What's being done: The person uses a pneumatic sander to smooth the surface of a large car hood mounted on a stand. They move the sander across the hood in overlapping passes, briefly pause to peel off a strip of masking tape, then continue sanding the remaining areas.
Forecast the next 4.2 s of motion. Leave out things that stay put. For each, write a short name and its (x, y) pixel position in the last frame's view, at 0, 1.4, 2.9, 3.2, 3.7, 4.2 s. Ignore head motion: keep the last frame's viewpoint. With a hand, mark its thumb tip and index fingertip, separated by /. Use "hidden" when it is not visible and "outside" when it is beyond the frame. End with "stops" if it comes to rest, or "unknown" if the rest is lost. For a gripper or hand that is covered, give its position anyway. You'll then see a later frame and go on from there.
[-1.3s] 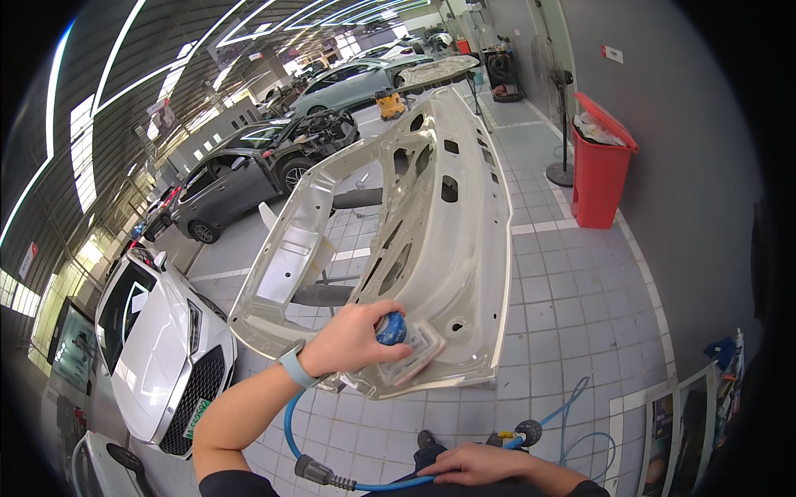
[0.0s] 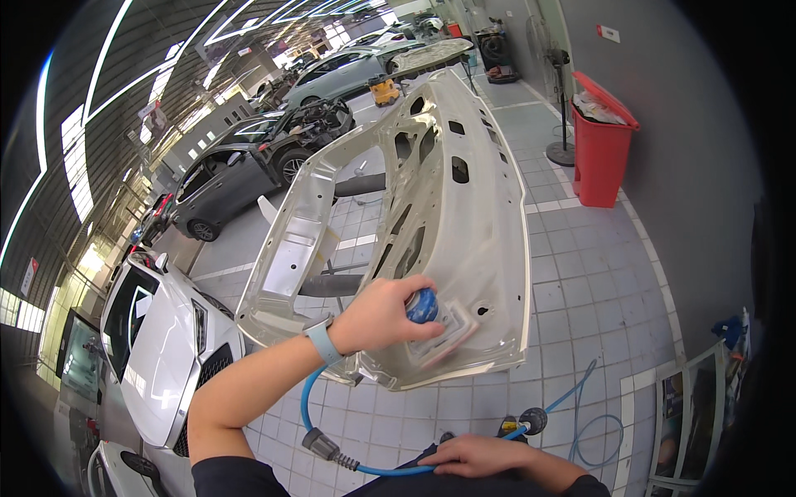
blue and grey pneumatic sander: (432, 319) (466, 268) (465, 272) (474, 282) (481, 335) (515, 320)
blue air hose: (396, 472) (379, 435) (378, 443) (374, 430) (355, 435) (339, 385)
left hand: (438, 331)/(427, 297) (465, 286)/(470, 249) (464, 288)/(470, 249) (469, 298)/(484, 257) (468, 348)/(495, 313) (487, 320)/(533, 313)
right hand: (436, 473)/(416, 464) (400, 452)/(390, 435) (407, 457)/(396, 441) (398, 450)/(387, 432) (379, 453)/(368, 435) (358, 415)/(344, 382)

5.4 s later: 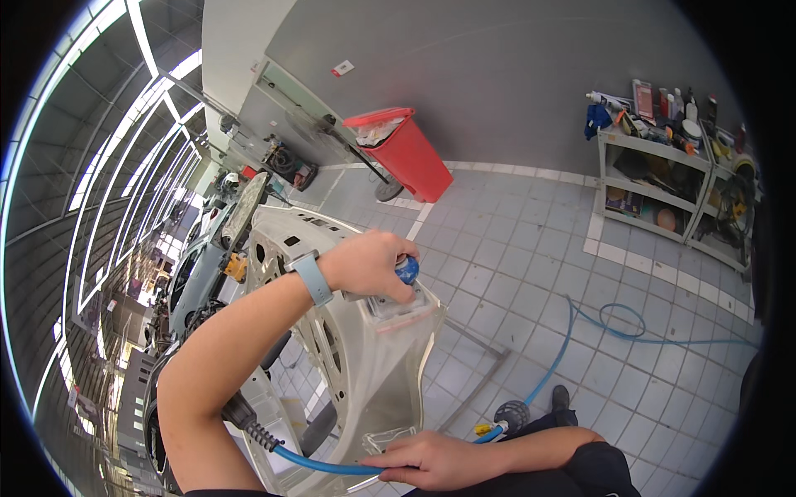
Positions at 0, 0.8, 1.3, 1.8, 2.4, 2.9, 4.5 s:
blue and grey pneumatic sander: (400, 283) (410, 306) (417, 292) (398, 339) (400, 335) (391, 382) (399, 405)
blue air hose: (348, 470) (343, 473) (358, 485) (366, 496) (319, 457) (327, 492) outside
left hand: (409, 299)/(408, 266) (408, 330)/(421, 287) (421, 309)/(415, 269) (398, 359)/(399, 327) (385, 351)/(406, 340) (381, 402)/(400, 391) (390, 422)/(404, 415)
right hand: (383, 479)/(358, 465) (371, 483)/(350, 469) (388, 494)/(369, 483) outside/(378, 491) (340, 473)/(329, 455) outside/(341, 463) outside

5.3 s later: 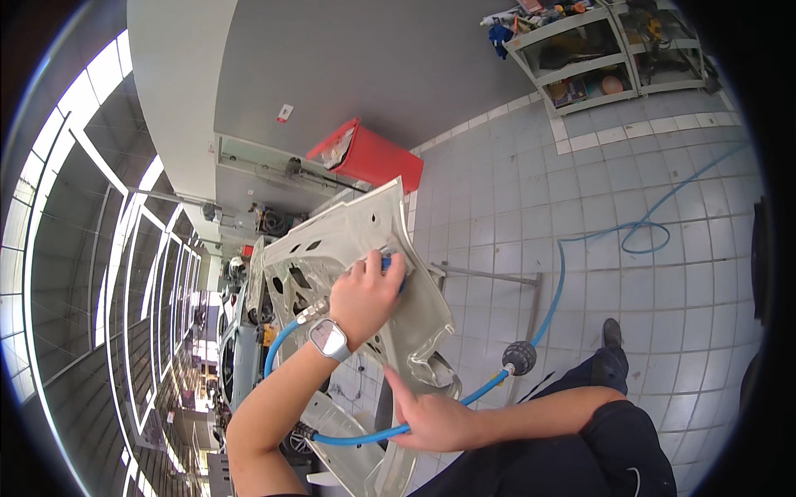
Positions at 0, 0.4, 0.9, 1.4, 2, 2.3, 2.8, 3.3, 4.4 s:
blue and grey pneumatic sander: (391, 265) (420, 321) (394, 285) (377, 238) (419, 332) (398, 351) (414, 335) (388, 357) (390, 329)
blue air hose: (376, 437) (414, 448) (405, 409) (357, 377) (419, 429) (412, 445) (425, 439) (409, 453) (425, 422)
left hand: (391, 290)/(394, 261) (430, 343)/(433, 322) (403, 308)/(408, 284) (365, 266)/(380, 235) (435, 352)/(435, 332) (419, 372)/(415, 353) (434, 352)/(429, 335) (408, 371)/(400, 354) (405, 341)/(392, 325)
right hand: (397, 441)/(391, 371) (433, 444)/(447, 372) (421, 411)/(433, 329) (379, 387)/(390, 307) (432, 428)/(446, 353) (422, 443)/(427, 369) (439, 435)/(448, 354) (420, 449)/(419, 370) (436, 421)/(417, 335)

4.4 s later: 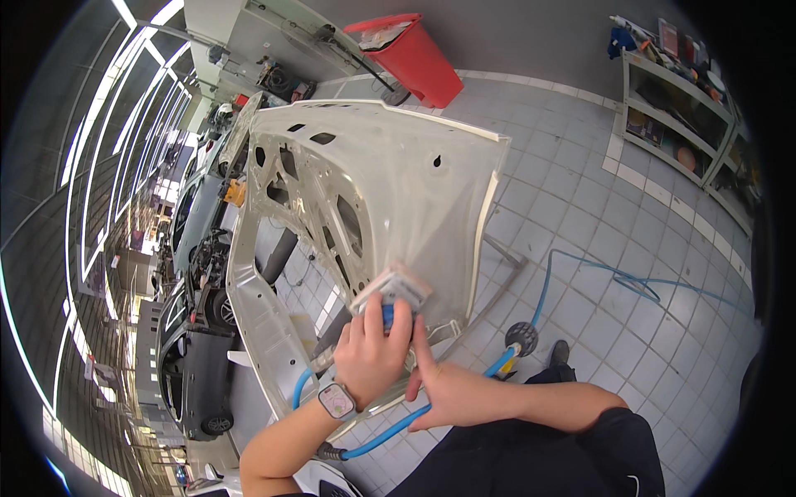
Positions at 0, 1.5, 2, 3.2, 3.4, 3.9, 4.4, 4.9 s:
blue and grey pneumatic sander: (392, 302) (415, 326) (451, 334) (459, 242) (479, 219) (505, 177) (480, 293) (480, 346)
blue air hose: (398, 427) (506, 413) (581, 384) (638, 269) (637, 264) (623, 252) (618, 255) (599, 249)
left hand: (404, 322)/(397, 301) (416, 329)/(402, 310) (442, 317)/(436, 326) (463, 217)/(422, 258) (495, 210)/(443, 234) (530, 179)/(478, 184) (496, 282)/(454, 313) (490, 337)/(463, 365)
right hand: (409, 428)/(420, 321) (532, 379)/(519, 365) (578, 358)/(566, 357) (623, 286)/(605, 307) (620, 271)/(605, 288) (606, 254)/(594, 261) (601, 244)/(591, 253) (588, 234)/(574, 247)

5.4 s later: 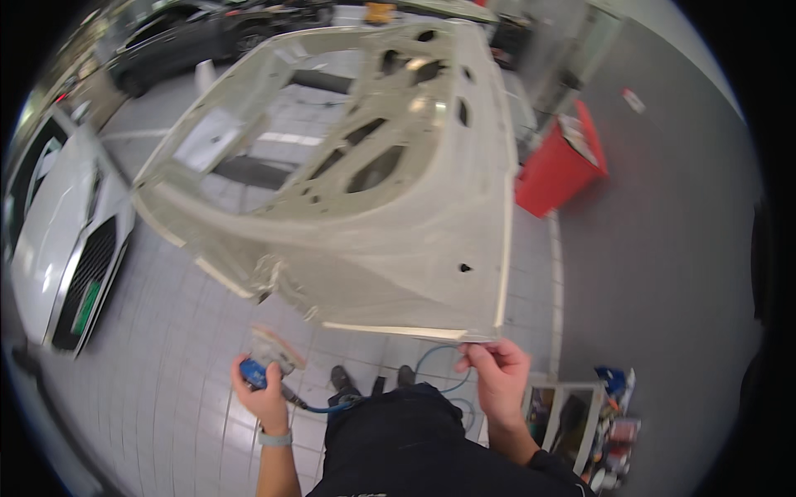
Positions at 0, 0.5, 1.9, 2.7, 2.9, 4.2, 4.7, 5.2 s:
blue and grey pneumatic sander: (267, 360) (309, 368) (332, 374) (328, 377) (327, 377) (295, 377) (291, 374) (315, 369)
blue air hose: (323, 410) (353, 387) (427, 380) (427, 380) (427, 380) (331, 365) (334, 352) hidden
left hand: (274, 366)/(247, 355) (314, 382)/(291, 353) (335, 390)/(320, 359) (332, 394)/(316, 363) (331, 393)/(315, 361) (308, 391)/(276, 369) (305, 387)/(274, 365) (325, 388)/(295, 360)
right hand: (474, 348)/(469, 341) (500, 349)/(498, 342) (505, 346)/(500, 345) (505, 343)/(502, 345) (502, 341)/(500, 340) (340, 320)/(337, 335) (350, 330)/(347, 332) (383, 367)/(377, 350)

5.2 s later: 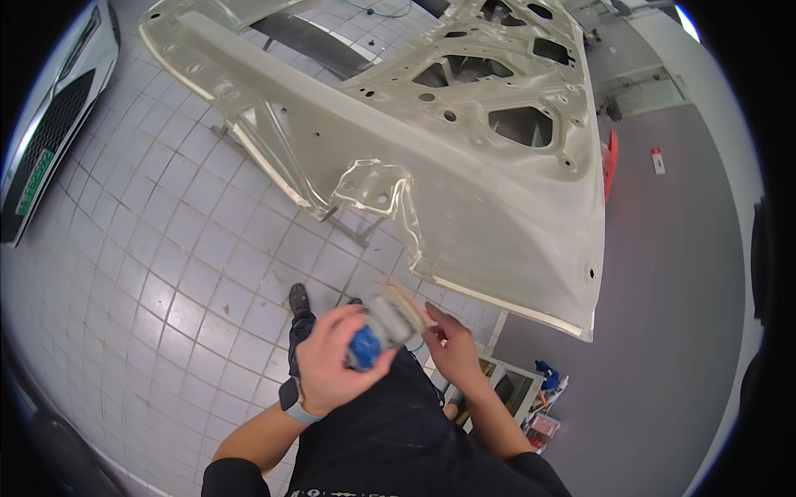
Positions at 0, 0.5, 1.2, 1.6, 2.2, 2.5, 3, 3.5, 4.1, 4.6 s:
blue and grey pneumatic sander: (379, 331) (327, 344) (311, 339) (317, 338) (309, 341) (314, 339) (320, 343) (325, 353) (314, 346) (308, 343)
blue air hose: hidden hidden (377, 332) (374, 334) (369, 339) (371, 337) (387, 343) (389, 356) (380, 351) (372, 349)
left hand: (381, 352)/(359, 317) (343, 358)/(303, 336) (325, 356)/(289, 328) (330, 355)/(294, 327) (324, 356)/(286, 333) (328, 357)/(291, 331) (333, 358)/(295, 335) (340, 366)/(299, 348) (329, 360)/(289, 337) (323, 359)/(284, 334)
right hand: (427, 328)/(423, 307) (404, 286)/(394, 276) (396, 271)/(388, 268) (398, 273)/(389, 268) (395, 268)/(385, 259) (395, 269)/(384, 263) (391, 267)/(384, 261) (388, 269)/(379, 265) (392, 269)/(384, 275) (389, 277)/(385, 274)

